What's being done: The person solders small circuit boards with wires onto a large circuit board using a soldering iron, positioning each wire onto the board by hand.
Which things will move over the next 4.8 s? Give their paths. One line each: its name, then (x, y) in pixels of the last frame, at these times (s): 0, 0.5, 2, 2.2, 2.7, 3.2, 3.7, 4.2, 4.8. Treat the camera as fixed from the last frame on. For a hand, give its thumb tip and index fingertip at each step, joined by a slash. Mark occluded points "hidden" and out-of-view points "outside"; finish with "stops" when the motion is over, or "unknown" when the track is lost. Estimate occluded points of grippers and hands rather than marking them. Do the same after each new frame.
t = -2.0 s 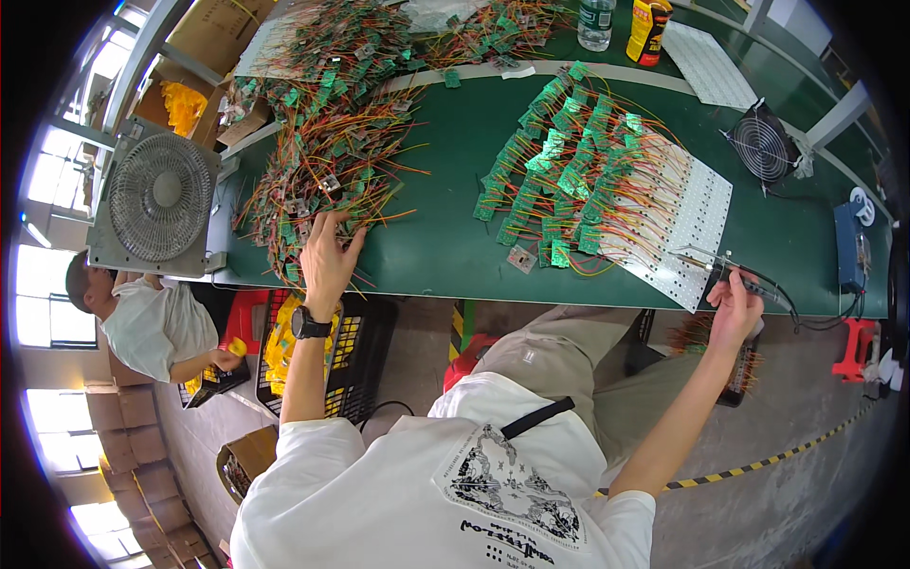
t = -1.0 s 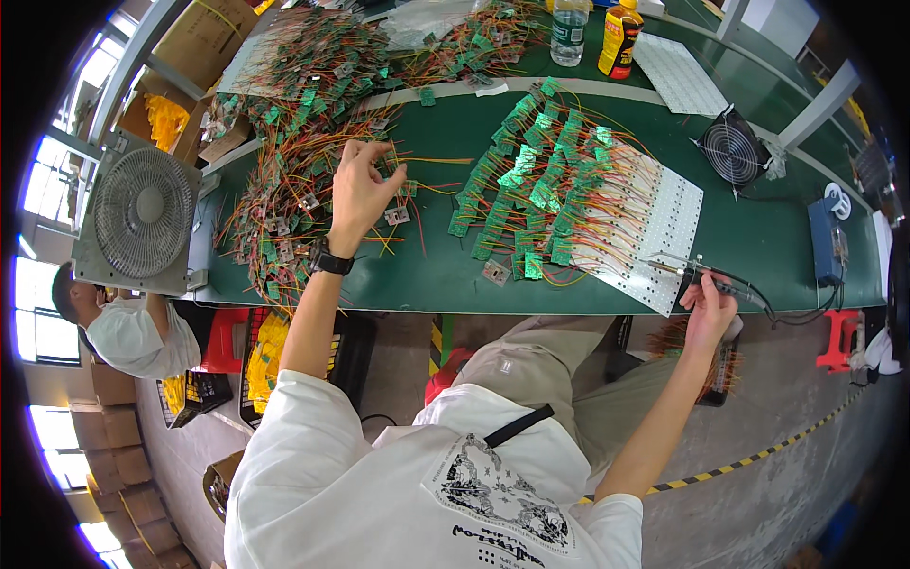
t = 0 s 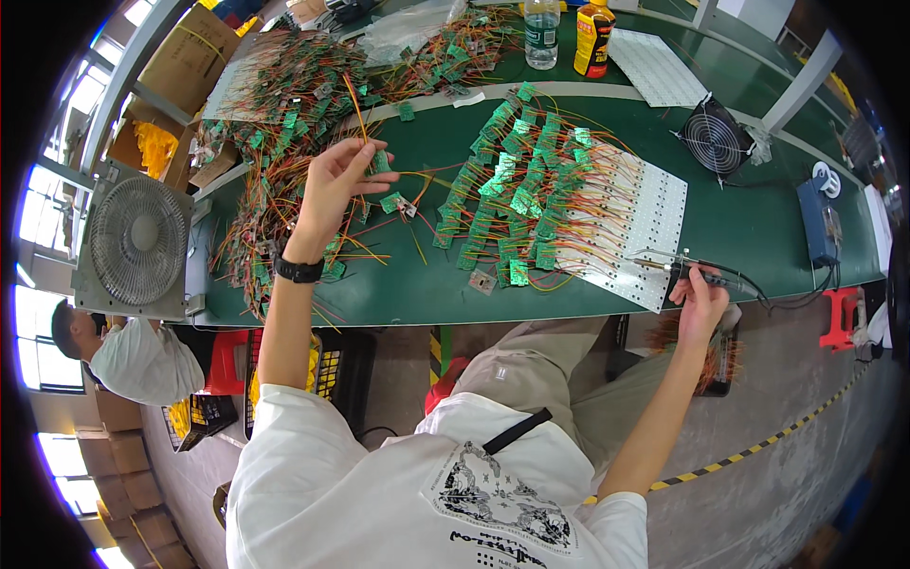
soldering iron: (702, 273) hidden (703, 275) (703, 276) (702, 277) (697, 274) (698, 274) (702, 275) (691, 290)
small green circuit board with wires: (380, 162) (506, 261) hidden hidden (521, 257) (518, 270) (516, 280) hidden hidden
left hand: (370, 146)/(382, 146) (495, 229)/(508, 234) (589, 343)/(610, 326) (580, 319)/(585, 307) (477, 299)/(486, 285) (498, 287)/(503, 277) (503, 274)/(505, 268) (579, 287)/(592, 280) (585, 285)/(587, 281)

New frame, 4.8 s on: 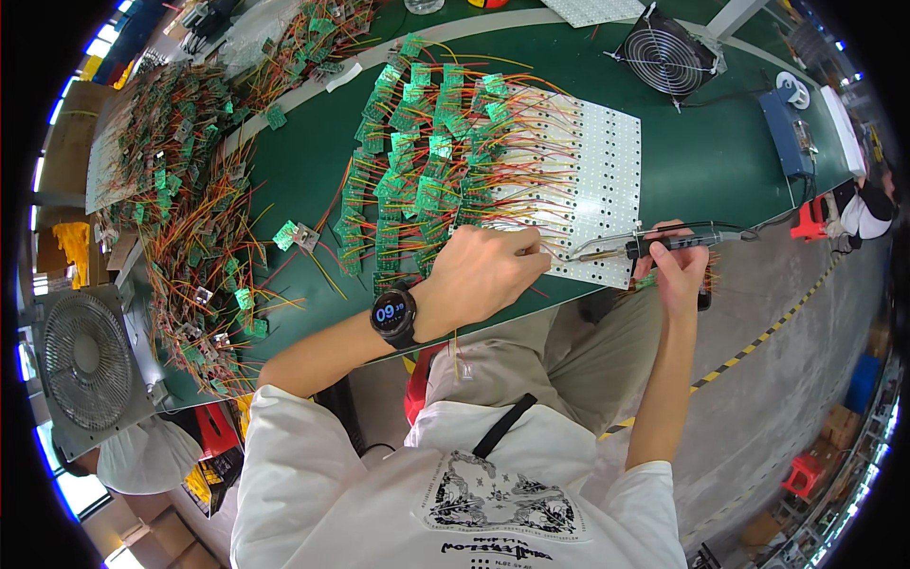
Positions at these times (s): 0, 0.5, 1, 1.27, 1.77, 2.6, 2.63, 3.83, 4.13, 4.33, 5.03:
soldering iron: (663, 245) (660, 246) (658, 247) (659, 247) (667, 245) (663, 246) (663, 247) (664, 246) (675, 215) (685, 174) (688, 155)
small green circuit board with wires: (464, 370) (464, 370) (464, 370) (464, 370) (464, 370) (464, 370) (464, 370) (464, 370) (464, 370) (464, 370) (415, 240)
left hand: (534, 270)/(536, 264) (536, 271)/(545, 261) (535, 270)/(542, 261) (535, 271)/(543, 261) (535, 270)/(541, 261) (536, 279)/(548, 270) (535, 278)/(546, 269) (533, 276)/(531, 270) (531, 268)/(533, 259) (470, 233)/(481, 214) (426, 267)/(417, 240)
right hand: (654, 244)/(653, 231) (652, 248)/(655, 230) (649, 249)/(651, 231) (650, 248)/(653, 229) (662, 246)/(662, 226) (659, 246)/(659, 230) (658, 248)/(659, 230) (659, 246)/(659, 230) (673, 211)/(665, 198) (680, 170)/(671, 163) (681, 148)/(672, 145)

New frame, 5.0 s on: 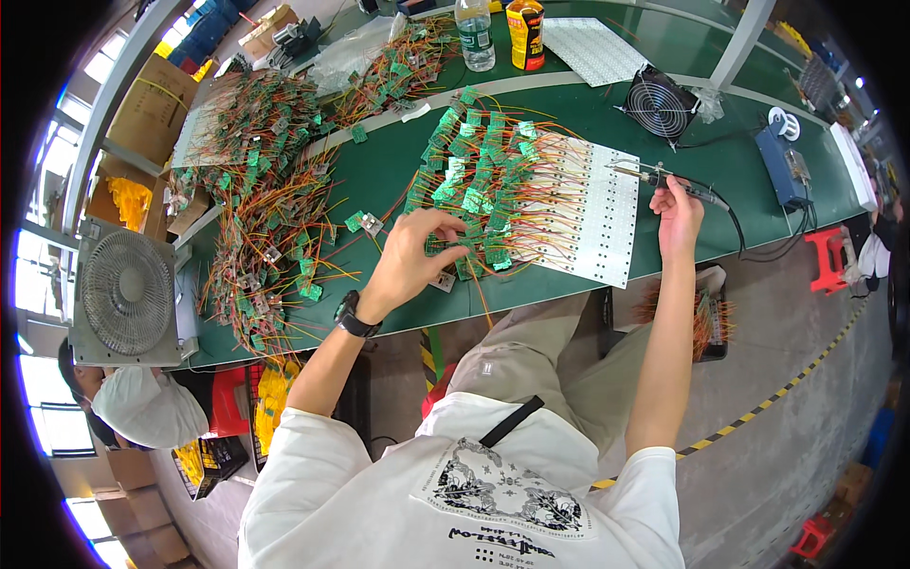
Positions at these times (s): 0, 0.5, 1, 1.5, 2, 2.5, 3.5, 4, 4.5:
small green circuit board with wires: (458, 239) (398, 275) (404, 296) (392, 293) (396, 301) (447, 314) (473, 288) stops
left hand: (464, 250)/(460, 229) (404, 285)/(398, 263) (424, 300)/(425, 292) (412, 297)/(412, 287) (423, 303)/(418, 303) (475, 286)/(476, 293) (449, 243)/(447, 236) (452, 280)/(439, 268) (438, 297)/(433, 290)

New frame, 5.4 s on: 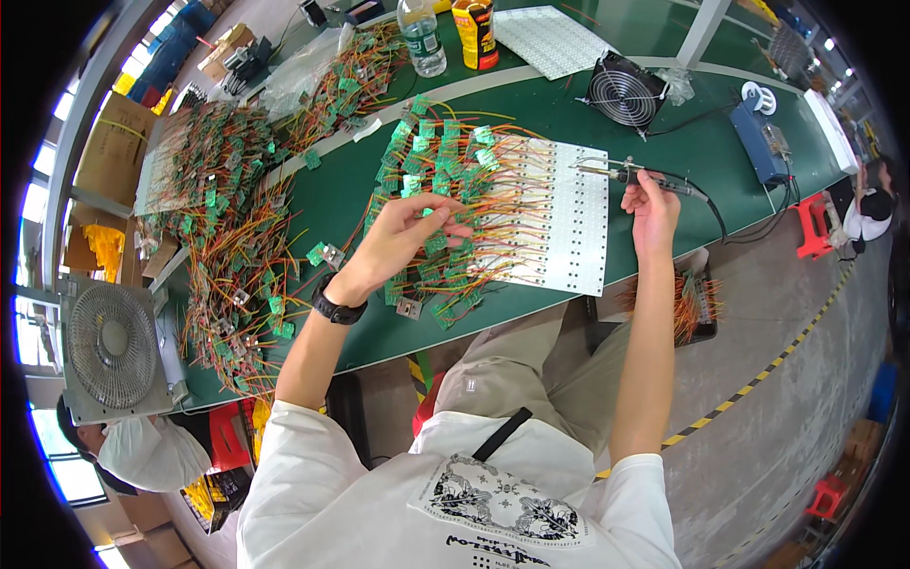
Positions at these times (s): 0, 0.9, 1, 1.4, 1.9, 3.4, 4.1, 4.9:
soldering iron: (648, 178) (663, 183) (667, 187) (671, 185) (675, 161) (656, 159) stops
small green circuit board with wires: (437, 240) hidden hidden hidden (489, 151) stops
left hand: (447, 213)/(463, 214) (560, 144)/(550, 140) (560, 135)/(551, 132) (550, 128)/(548, 125) (558, 153)/(553, 149) (567, 147)/(564, 146) (566, 147)/(563, 147) (579, 158)/(572, 156)
right hand: (643, 173)/(637, 171) (671, 183)/(664, 179) (674, 184)/(668, 179) (678, 186)/(671, 180) (678, 154)/(671, 151) (653, 154)/(650, 152) (650, 153)/(648, 153) (659, 152)/(654, 151)

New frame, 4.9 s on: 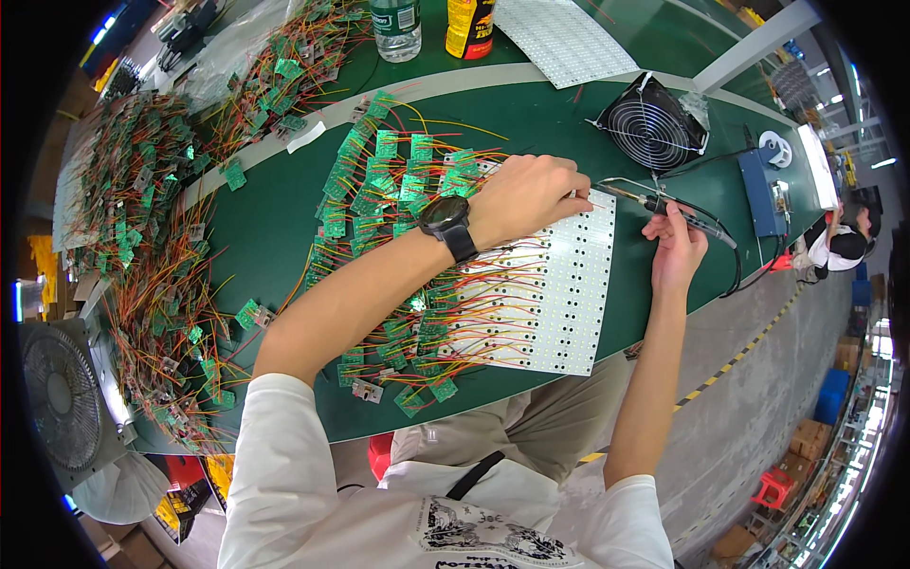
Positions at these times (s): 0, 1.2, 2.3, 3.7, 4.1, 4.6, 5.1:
small green circuit board with wires: (464, 164) (461, 164) hidden (531, 300) stops
small green circuit board with wires: (263, 317) (263, 317) hidden (218, 303) (242, 339) (288, 380) (515, 214)
left hand: (586, 206)/(576, 198) (569, 193)/(566, 191) (573, 186)/(566, 175) (204, 299)/(217, 279) (264, 339)/(261, 330) (281, 367)/(285, 361) (482, 212)/(489, 203)

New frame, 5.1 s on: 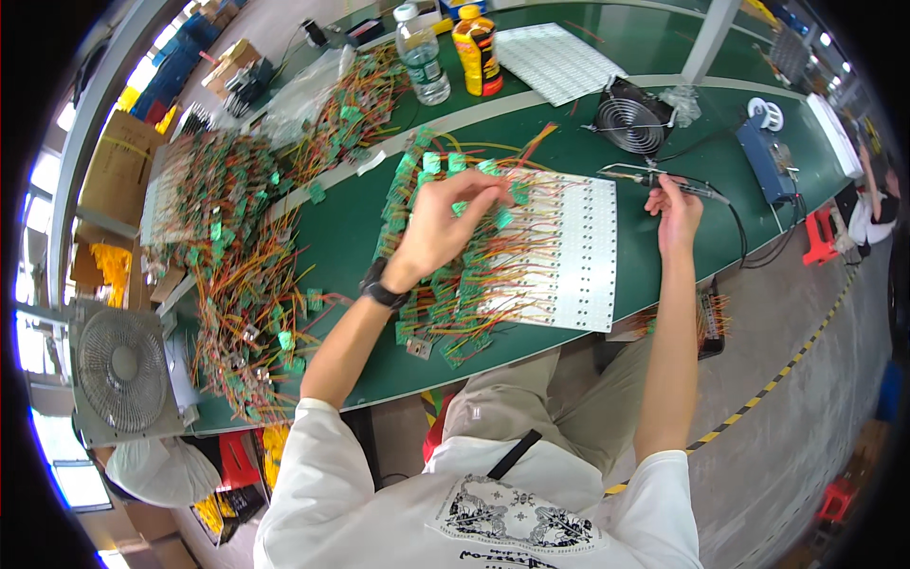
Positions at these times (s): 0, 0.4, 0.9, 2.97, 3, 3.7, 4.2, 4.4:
small green circuit board with wires: (519, 192) (557, 188) hidden hidden hidden hidden hidden hidden
left hand: (495, 193)/(501, 188) (579, 165)/(575, 167) (586, 185)/(589, 182) unknown

